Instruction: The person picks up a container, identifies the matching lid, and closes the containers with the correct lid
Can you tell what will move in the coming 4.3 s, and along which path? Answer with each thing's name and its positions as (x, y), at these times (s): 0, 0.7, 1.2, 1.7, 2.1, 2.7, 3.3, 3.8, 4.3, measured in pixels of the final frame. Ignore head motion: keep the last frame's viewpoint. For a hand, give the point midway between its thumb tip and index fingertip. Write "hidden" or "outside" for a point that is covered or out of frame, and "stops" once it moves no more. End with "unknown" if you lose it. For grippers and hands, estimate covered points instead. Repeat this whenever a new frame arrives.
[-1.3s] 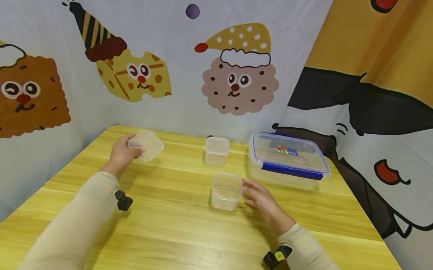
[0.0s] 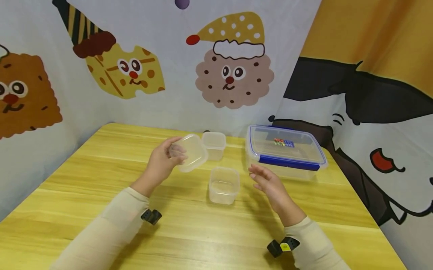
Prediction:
translucent square plastic lid: (189, 152) (206, 154) (216, 153) (226, 160) (227, 163) (224, 167) stops
left hand: (184, 147) (202, 149) (211, 152) (219, 160) (220, 164) (219, 168) (221, 169) (216, 155) (216, 157)
right hand: (253, 170) (245, 164) (239, 160) (235, 159) (233, 160) (234, 166) (237, 165) stops

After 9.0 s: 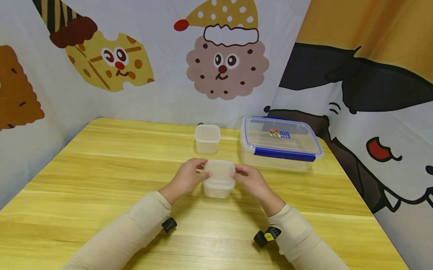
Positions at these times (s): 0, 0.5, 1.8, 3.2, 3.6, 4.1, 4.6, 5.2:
left hand: (211, 168) (210, 169) (211, 170) (209, 169) (206, 171) (207, 176) (207, 179) (202, 173)
right hand: (232, 170) (232, 171) (232, 170) (232, 168) (233, 172) (233, 179) (234, 179) (230, 175)

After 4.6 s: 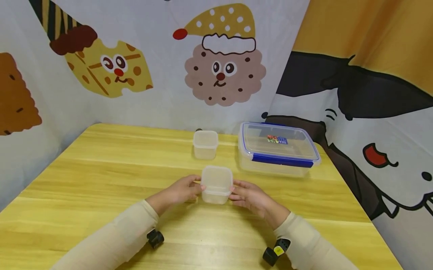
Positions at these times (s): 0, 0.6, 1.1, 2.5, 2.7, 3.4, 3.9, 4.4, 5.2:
translucent square plastic lid: (217, 179) (213, 175) (206, 167) (176, 147) (173, 145) (165, 141) (160, 138) stops
small clear square plastic container: (216, 192) (211, 187) (205, 179) (176, 160) (172, 158) (164, 153) (161, 149) stops
left hand: (205, 184) (200, 178) (193, 169) (162, 151) (159, 149) (151, 145) (147, 140) stops
right hand: (232, 185) (228, 181) (222, 172) (193, 152) (189, 150) (179, 145) (175, 141) stops

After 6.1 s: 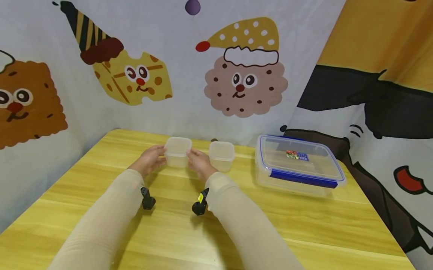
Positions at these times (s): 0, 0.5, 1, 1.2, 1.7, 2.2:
right hand: (189, 150) (189, 151) (189, 151) (189, 151) (193, 151) (204, 159)

